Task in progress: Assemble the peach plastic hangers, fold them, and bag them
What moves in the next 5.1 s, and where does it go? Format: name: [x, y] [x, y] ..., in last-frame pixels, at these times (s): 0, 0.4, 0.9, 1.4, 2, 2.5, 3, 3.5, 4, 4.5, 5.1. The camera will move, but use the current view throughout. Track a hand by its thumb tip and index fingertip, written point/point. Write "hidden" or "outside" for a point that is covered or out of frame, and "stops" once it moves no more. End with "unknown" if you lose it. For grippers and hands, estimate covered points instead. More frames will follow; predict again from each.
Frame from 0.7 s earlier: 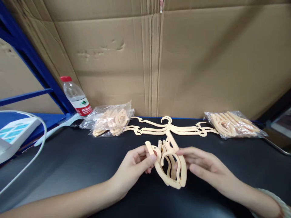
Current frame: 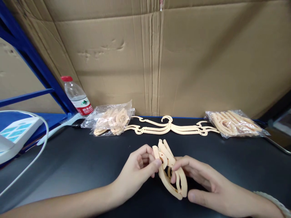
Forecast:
peach plastic folding hanger: [167, 156] [167, 156] [163, 155] [162, 154] [161, 157] stops
peach plastic folding hanger: [170, 171] [182, 152] [180, 155] stops
peach plastic folding hanger: [170, 128] [170, 128] [170, 128] [170, 128] [170, 130] [175, 126] [187, 117] [171, 133] [168, 134] [167, 132] [166, 130]
left hand: [165, 159]/[155, 163] [164, 167]/[165, 158] [161, 193]/[174, 169] [154, 171]/[165, 156] [152, 165]/[161, 153] [149, 160]/[157, 149] [145, 149]/[147, 144] [149, 152]/[149, 136] [146, 145]/[149, 145] [145, 144]/[148, 144] [143, 141]/[144, 140]
right hand: [187, 197]/[170, 171] [188, 166]/[176, 148] [184, 165]/[174, 148] [193, 144]/[184, 133] [194, 139]/[189, 135] [196, 135]/[196, 136] [206, 130]/[207, 127] [197, 141]/[193, 139] [205, 139]/[195, 136] [210, 139]/[194, 132] [201, 137]/[197, 129]

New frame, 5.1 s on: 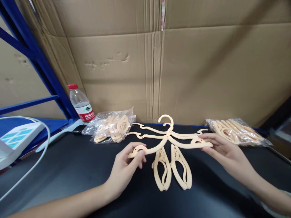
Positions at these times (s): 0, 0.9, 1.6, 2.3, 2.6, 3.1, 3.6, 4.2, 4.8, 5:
peach plastic folding hanger: [162, 168] [162, 168] [162, 168] [162, 168] [162, 168] [167, 170] [170, 163] stops
peach plastic folding hanger: [181, 167] [181, 167] [181, 167] [181, 167] [181, 167] [183, 164] [187, 159] [188, 159] [189, 162] [189, 162]
peach plastic folding hanger: [168, 138] [174, 176] [172, 194] [152, 179] [144, 162] [149, 161] [154, 159] [158, 163] [154, 162] [154, 162]
left hand: [144, 149]/[145, 149] [160, 167]/[156, 171] [164, 171]/[162, 158] [153, 156]/[152, 148] [145, 146]/[144, 139] [159, 196]/[165, 165] [156, 190]/[169, 163] [154, 184]/[169, 163] [155, 186]/[161, 166] [154, 186]/[162, 165]
right hand: [203, 146]/[199, 138] [189, 189]/[174, 172] outside/[171, 193] [190, 186]/[174, 175] [193, 166]/[182, 163] outside/[165, 180] [185, 208]/[169, 169] [185, 203]/[169, 165] [198, 143]/[193, 136] [197, 145]/[192, 137]

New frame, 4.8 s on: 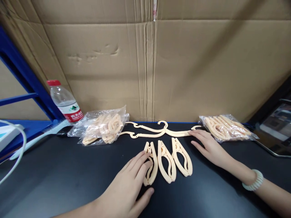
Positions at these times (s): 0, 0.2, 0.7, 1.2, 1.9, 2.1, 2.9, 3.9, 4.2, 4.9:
peach plastic folding hanger: [165, 131] [165, 131] [166, 133] [167, 129] [177, 117] [168, 127] [161, 137] [165, 157] [167, 181] [163, 174]
left hand: [149, 188]/[155, 166] [148, 189]/[156, 166] [148, 190]/[160, 165] [147, 188]/[161, 168] [134, 154]/[127, 132] [134, 156]/[126, 131] [139, 156]/[142, 146] [136, 151]/[135, 147] [148, 163]/[146, 170] [153, 174]/[154, 181]
right hand: [193, 141]/[188, 134] [191, 142]/[186, 135] [191, 143]/[186, 137] [193, 139]/[191, 139] [205, 136]/[203, 134] [201, 140]/[198, 140] [203, 141]/[191, 138] [199, 147]/[196, 147] [191, 157]/[193, 147] [183, 188]/[169, 168]

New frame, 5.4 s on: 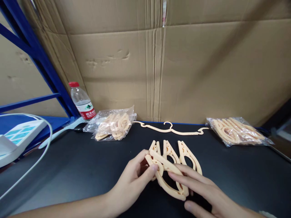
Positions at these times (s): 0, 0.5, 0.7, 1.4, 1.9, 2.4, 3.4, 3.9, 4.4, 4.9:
peach plastic folding hanger: [171, 157] [171, 157] [171, 157] [172, 160] [175, 152] [175, 148] stops
peach plastic folding hanger: [190, 160] [190, 160] [190, 160] [188, 159] [190, 153] [190, 151] [194, 158] stops
peach plastic folding hanger: [155, 156] [155, 156] [155, 156] [154, 161] [160, 154] [160, 150] stops
peach plastic folding hanger: [168, 176] [136, 157] [135, 158] [136, 157] [144, 150] [144, 147] stops
peach plastic folding hanger: [170, 130] [170, 130] [170, 130] [170, 130] [170, 130] [170, 130] [176, 127] [186, 115] [168, 134] [166, 135]
left hand: [159, 164]/[159, 167] [142, 138]/[137, 146] [141, 139]/[134, 148] [159, 204]/[159, 164] [162, 195]/[164, 158] [158, 181]/[162, 156] [153, 181]/[163, 165] [146, 154]/[144, 139] [149, 156]/[149, 140] [146, 150]/[148, 145]
right hand: [188, 203]/[171, 176] [195, 175]/[183, 161] [195, 166]/[186, 158] [187, 196]/[171, 168] [185, 191]/[172, 161] [187, 165]/[178, 144] [198, 139]/[197, 140] [209, 135]/[207, 134] [202, 146]/[196, 145] [209, 142]/[198, 138]

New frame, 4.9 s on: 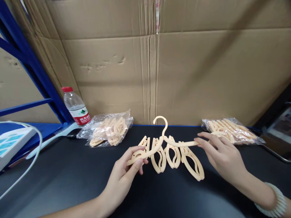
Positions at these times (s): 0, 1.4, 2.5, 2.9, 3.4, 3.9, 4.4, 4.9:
peach plastic folding hanger: [172, 153] [172, 153] [172, 153] [172, 153] [172, 153] [172, 153] [172, 148] [169, 132]
peach plastic folding hanger: [192, 161] [192, 161] [192, 161] [192, 161] [192, 161] [192, 161] [189, 157] [183, 138]
peach plastic folding hanger: [158, 156] [158, 156] [158, 156] [158, 156] [158, 156] [158, 156] [159, 150] [159, 144]
peach plastic folding hanger: [141, 151] [141, 151] [141, 151] [141, 151] [141, 151] [141, 151] [142, 148] [143, 142]
peach plastic folding hanger: [163, 139] [167, 183] [174, 200] [195, 154] [207, 156] [206, 156] [207, 155] [198, 138]
left hand: [143, 155]/[145, 150] [160, 176]/[155, 181] [172, 189]/[167, 188] [156, 181]/[161, 166] [151, 182]/[163, 172] [154, 189]/[164, 166] [159, 192]/[164, 162] unknown
right hand: [205, 144]/[195, 141] [192, 205]/[173, 181] outside/[166, 198] [198, 154]/[187, 149] [203, 152]/[202, 153] [195, 170]/[186, 150] [183, 183]/[173, 156] [174, 153]/[170, 137]

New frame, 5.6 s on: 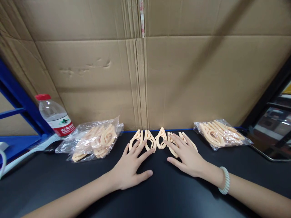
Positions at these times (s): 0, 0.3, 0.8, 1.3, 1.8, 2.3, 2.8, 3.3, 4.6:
peach plastic folding hanger: [188, 143] [188, 143] [189, 146] [192, 153] stops
empty clear plastic bag: [90, 134] [90, 134] [90, 134] [90, 134] [90, 134] [86, 140] [81, 145] [83, 144] [161, 191]
right hand: [168, 158]/[164, 141] [169, 157]/[165, 141] [170, 156]/[167, 141] [170, 155]/[168, 142] [172, 155]/[169, 145] [174, 156]/[170, 152] [180, 156]/[176, 156] [250, 126]/[243, 127] [174, 188]/[173, 189]

